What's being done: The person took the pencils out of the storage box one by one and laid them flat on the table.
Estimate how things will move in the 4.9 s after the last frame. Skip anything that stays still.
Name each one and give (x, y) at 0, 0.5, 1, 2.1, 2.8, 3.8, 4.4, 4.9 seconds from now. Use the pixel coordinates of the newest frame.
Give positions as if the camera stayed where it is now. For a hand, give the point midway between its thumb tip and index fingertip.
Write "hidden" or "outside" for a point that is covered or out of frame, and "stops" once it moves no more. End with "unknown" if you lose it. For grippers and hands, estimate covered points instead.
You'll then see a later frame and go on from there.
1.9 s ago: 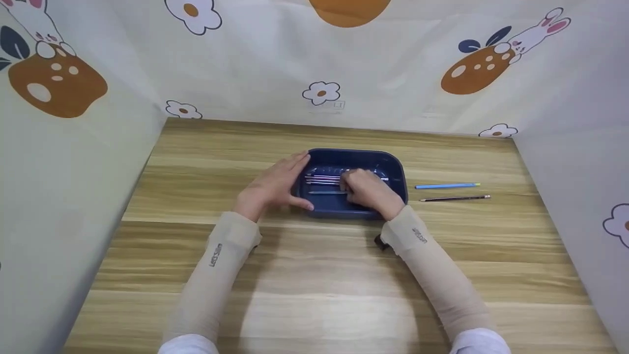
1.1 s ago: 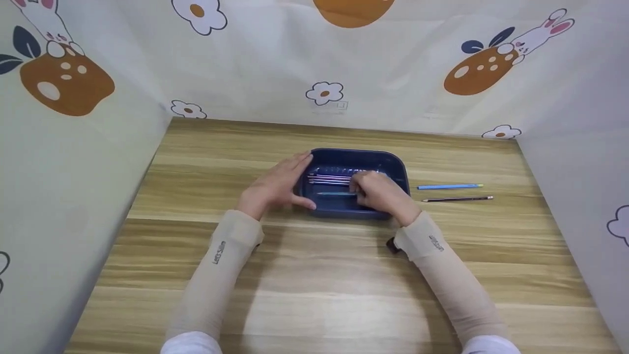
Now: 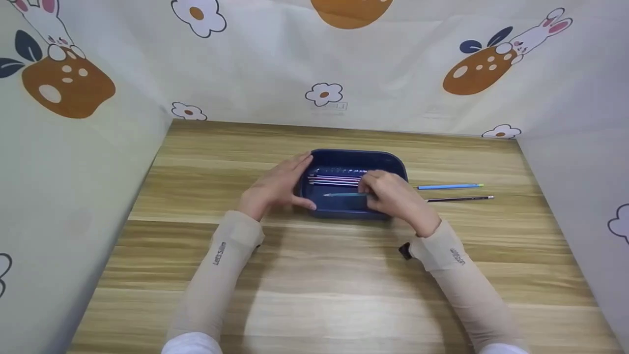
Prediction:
teal pencil: (362, 195) (366, 199) (376, 202) (419, 202) (450, 198) (467, 203) (464, 212) (464, 212)
right hand: (362, 196) (368, 199) (382, 201) (421, 201) (448, 198) (468, 206) (469, 214) (467, 213)

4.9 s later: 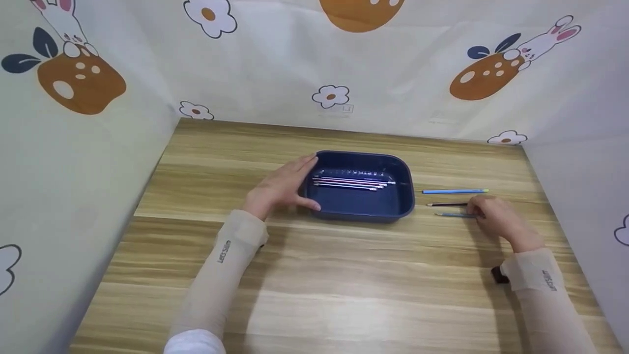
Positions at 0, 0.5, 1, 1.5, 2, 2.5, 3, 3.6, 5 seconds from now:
right hand: (471, 218) (468, 215) (463, 211) (449, 204) (429, 198) (406, 193) (383, 190) (363, 187) (354, 191)

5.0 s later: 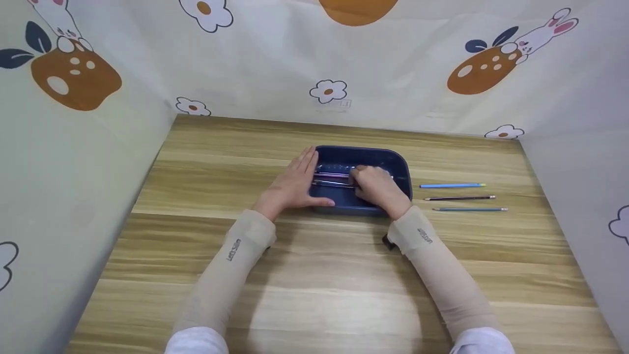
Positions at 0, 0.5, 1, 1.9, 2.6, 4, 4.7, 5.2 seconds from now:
dark purple pencil: (350, 182) (353, 182) (365, 183) (395, 174) (446, 163) (449, 178) stops
right hand: (352, 187) (358, 190) (368, 188) (399, 177) (449, 168) (455, 174) (430, 167) (401, 165)

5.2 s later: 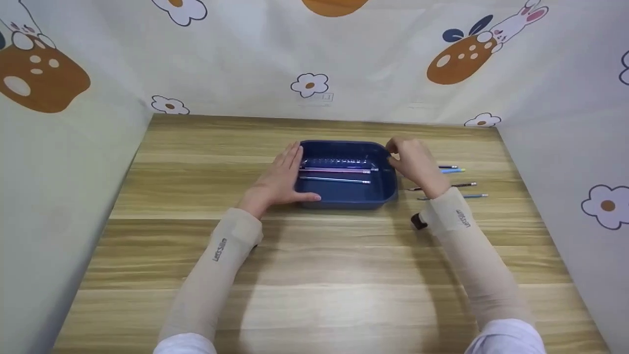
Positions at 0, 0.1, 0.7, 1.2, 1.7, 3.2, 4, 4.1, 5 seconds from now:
teal pencil: (335, 180) (335, 180) (335, 180) (335, 179) (336, 178) (431, 160) (450, 197) (450, 202) (450, 205)
right hand: (385, 157) (379, 157) (350, 175) (352, 182) (353, 181) (441, 166) (465, 202) (464, 205) (467, 208)

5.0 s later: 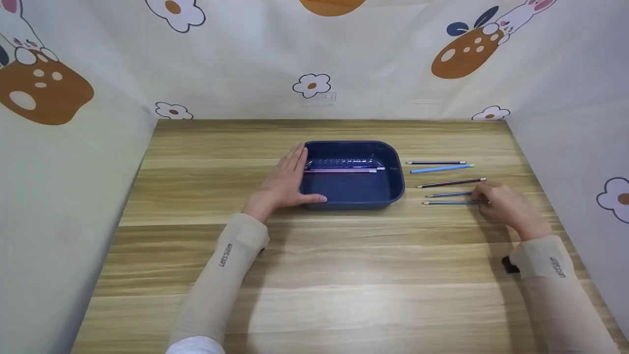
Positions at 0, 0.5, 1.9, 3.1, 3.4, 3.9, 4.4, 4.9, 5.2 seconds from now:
right hand: (476, 204) (476, 200) (431, 177) (359, 174) (350, 175) (344, 177) (348, 181) stops

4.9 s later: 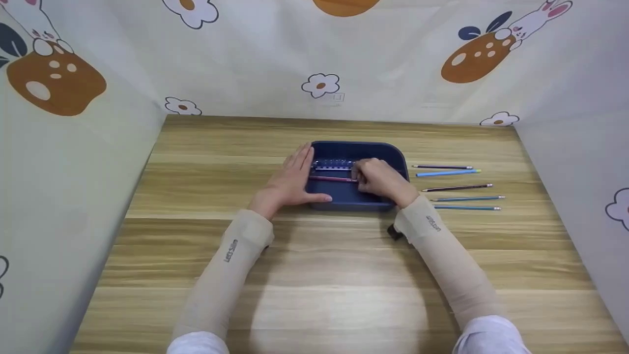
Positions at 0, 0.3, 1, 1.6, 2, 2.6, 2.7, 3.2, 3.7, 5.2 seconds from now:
red pencil: (347, 180) (349, 178) (367, 173) (428, 155) (440, 159) stops
right hand: (355, 184) (358, 182) (381, 179) (441, 164) (452, 167) (445, 163) (445, 162) (447, 163) (446, 159) (423, 160)

